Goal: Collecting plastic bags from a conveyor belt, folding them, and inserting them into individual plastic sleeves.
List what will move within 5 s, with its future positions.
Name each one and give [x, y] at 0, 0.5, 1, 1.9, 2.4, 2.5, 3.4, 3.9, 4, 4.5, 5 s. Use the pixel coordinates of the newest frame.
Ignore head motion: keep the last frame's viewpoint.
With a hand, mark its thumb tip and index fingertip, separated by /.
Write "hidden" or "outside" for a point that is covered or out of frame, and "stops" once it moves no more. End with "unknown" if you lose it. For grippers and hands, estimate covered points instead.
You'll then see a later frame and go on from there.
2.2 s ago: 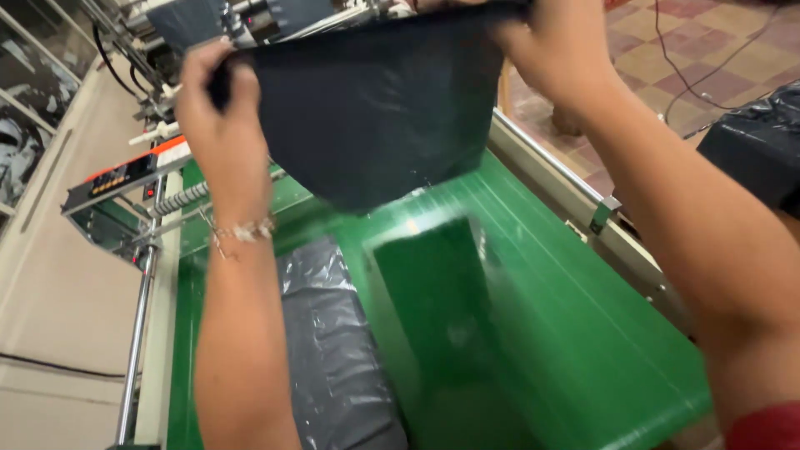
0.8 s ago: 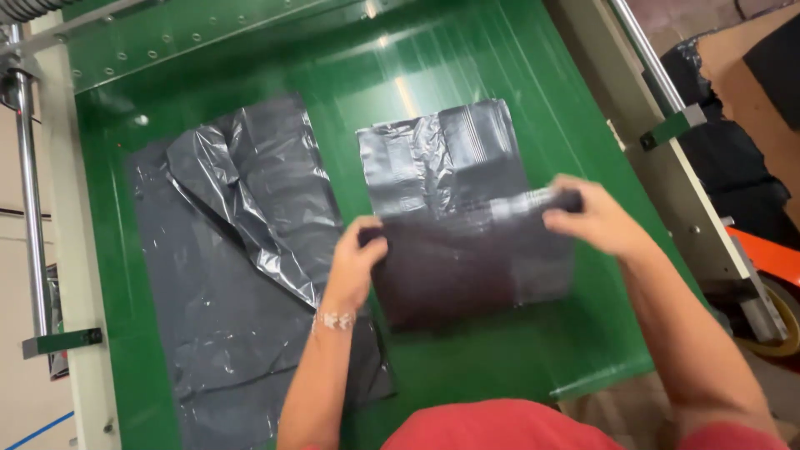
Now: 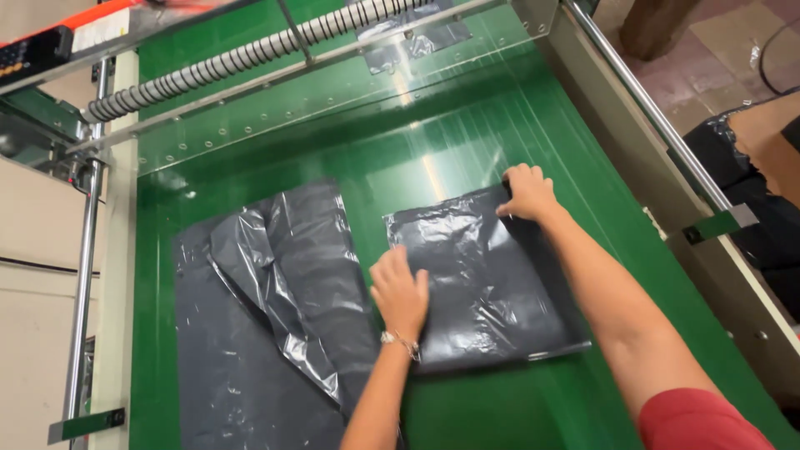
smaller bunch of black plastic bags: [481, 278] [481, 281] [479, 314] [481, 316] [501, 391] [507, 379] [516, 375] stops
larger bunch of black plastic bags: [275, 325] [275, 325] [275, 325] [275, 325] [275, 325] [275, 325] [275, 325] [272, 370] [271, 371] [287, 348] [283, 351]
left hand: [427, 277]/[406, 253] [438, 285]/[447, 277] [402, 286]/[400, 282] [443, 355]/[431, 318] [486, 379]/[496, 399] [456, 334]/[488, 387] [278, 430]/[272, 405] [280, 448]/[281, 442] outside [328, 449]/[308, 430] [348, 416]/[316, 372]
right hand: [498, 211]/[507, 178] [497, 219]/[491, 193] [546, 343]/[530, 322] [526, 323]/[535, 289] [501, 439]/[490, 430] [517, 431]/[516, 435] [403, 426]/[396, 415] [263, 328]/[254, 293] [257, 318]/[240, 277] [317, 216]/[320, 194] [296, 336]/[271, 305]

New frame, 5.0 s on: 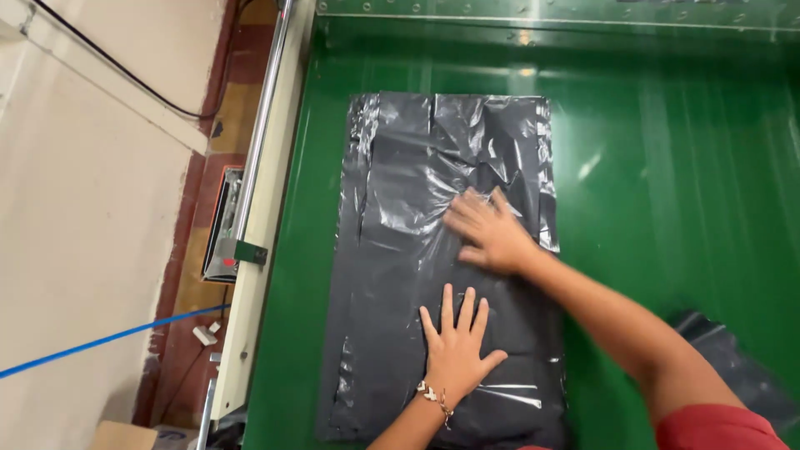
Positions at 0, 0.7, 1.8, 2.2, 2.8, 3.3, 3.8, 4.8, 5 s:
larger bunch of black plastic bags: [444, 269] [448, 254] [435, 271] [431, 274] [424, 279] [430, 281] [433, 278] [425, 281] [424, 286]
left hand: [507, 358]/[486, 303] [372, 340]/[351, 331] [349, 314]/[327, 309] [426, 265]/[413, 244] [472, 254]/[461, 227] [472, 248]/[458, 217] [478, 271]/[455, 230] [442, 390]/[421, 344] [445, 397]/[421, 347]
right hand: [458, 259]/[444, 218] [572, 338]/[589, 317] [510, 320]/[529, 292] [480, 312]/[516, 289] [494, 290]/[526, 264] [520, 281]/[543, 260] [523, 294]/[545, 279] [481, 363]/[499, 337] [477, 397]/[504, 358]

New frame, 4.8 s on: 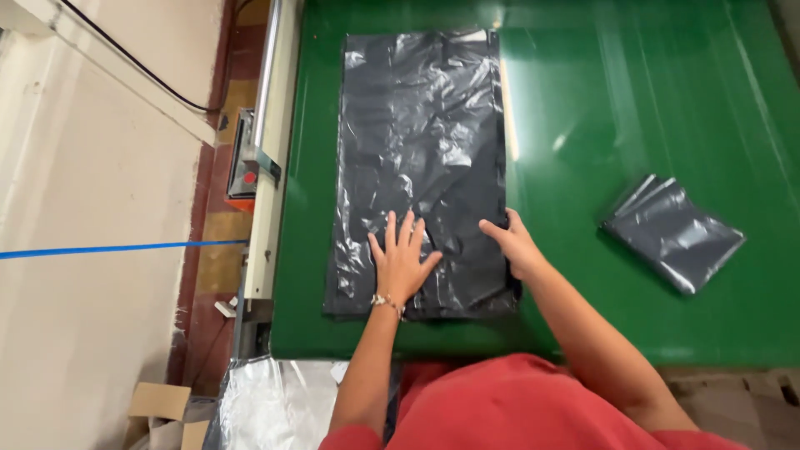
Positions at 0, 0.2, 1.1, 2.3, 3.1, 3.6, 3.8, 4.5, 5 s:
larger bunch of black plastic bags: [421, 175] [420, 178] [431, 168] [439, 252] [454, 195] [452, 180] [452, 182] [448, 200] [444, 205]
left hand: [442, 255]/[422, 223] [444, 257]/[421, 224] [382, 286]/[392, 281] [348, 219]/[345, 211] [391, 165]/[382, 154] [473, 244]/[466, 215] [439, 230]/[419, 193] [430, 195]/[397, 164] [446, 190]/[449, 184]
right hand: [472, 226]/[488, 213] [471, 255]/[493, 228] [513, 259]/[506, 238] [469, 175]/[473, 140] [487, 134]/[491, 111] [440, 227]/[442, 191] [462, 216]/[466, 176] [454, 155]/[457, 120] [470, 138]/[473, 123]

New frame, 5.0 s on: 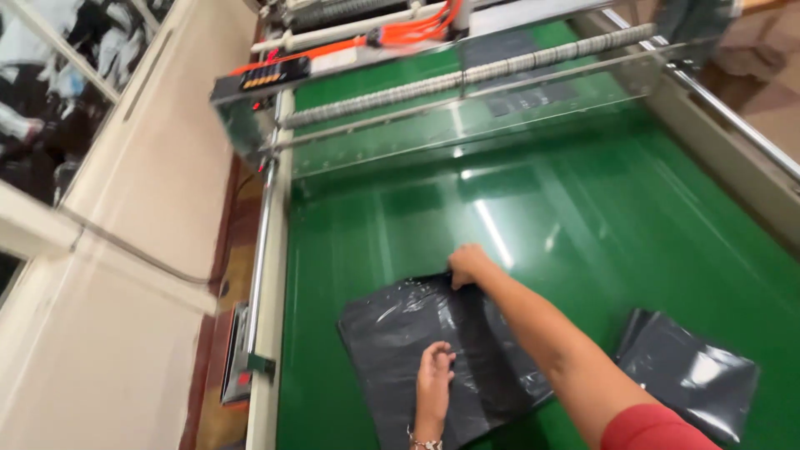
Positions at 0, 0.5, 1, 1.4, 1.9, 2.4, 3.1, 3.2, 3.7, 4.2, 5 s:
larger bunch of black plastic bags: [444, 363] [443, 372] [463, 391] [460, 382] [460, 394] [465, 383] [480, 402] [491, 416] [500, 384] [502, 383] [502, 391]
left hand: [441, 353]/[443, 344] [438, 380]/[430, 367] [369, 389]/[380, 384] [396, 398]/[372, 377] [456, 383]/[433, 354] [436, 408]/[395, 377] outside outside [458, 389]/[450, 393] [461, 382]/[450, 382] [557, 362]/[531, 333]
right hand: [455, 286]/[454, 271] [501, 348]/[493, 345] [528, 394]/[529, 398] [493, 427]/[488, 379] [442, 398]/[440, 348] [492, 357]/[499, 315] outside/[452, 441] outside [519, 397]/[513, 407] [571, 413]/[556, 409] [613, 419]/[627, 367]

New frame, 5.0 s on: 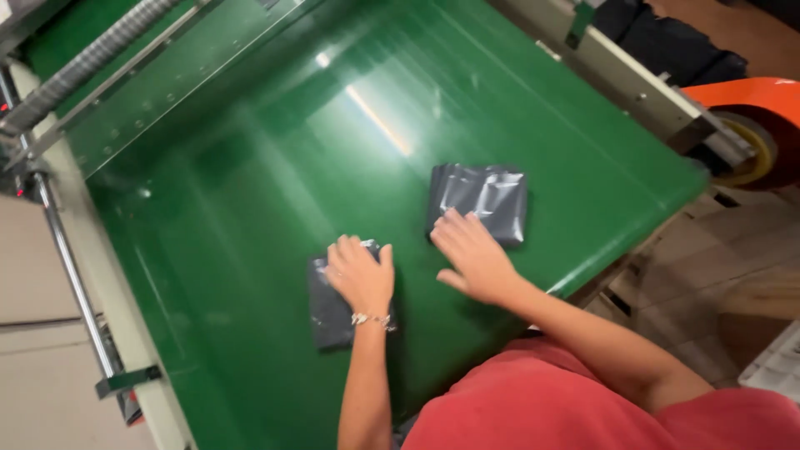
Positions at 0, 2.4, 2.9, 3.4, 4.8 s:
smaller bunch of black plastic bags: [478, 204] outside outside outside outside
larger bunch of black plastic bags: [350, 297] hidden outside outside outside
right hand: [435, 277]/[430, 232] outside outside outside outside

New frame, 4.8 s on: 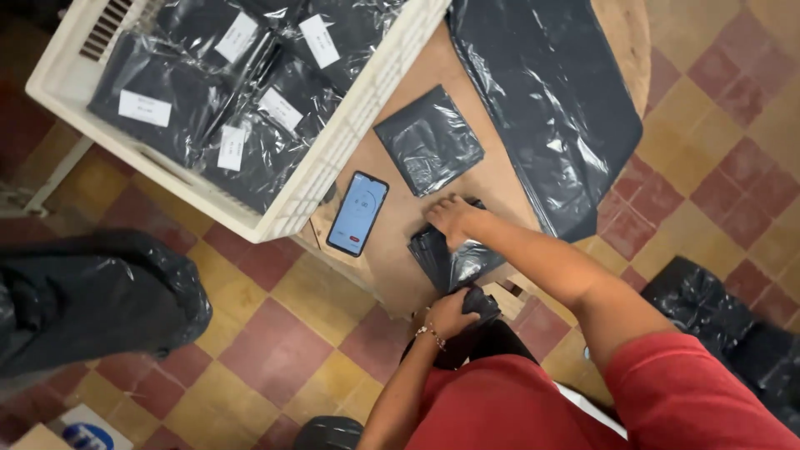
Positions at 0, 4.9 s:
larger bunch of black plastic bags: [475, 306] [525, 298]

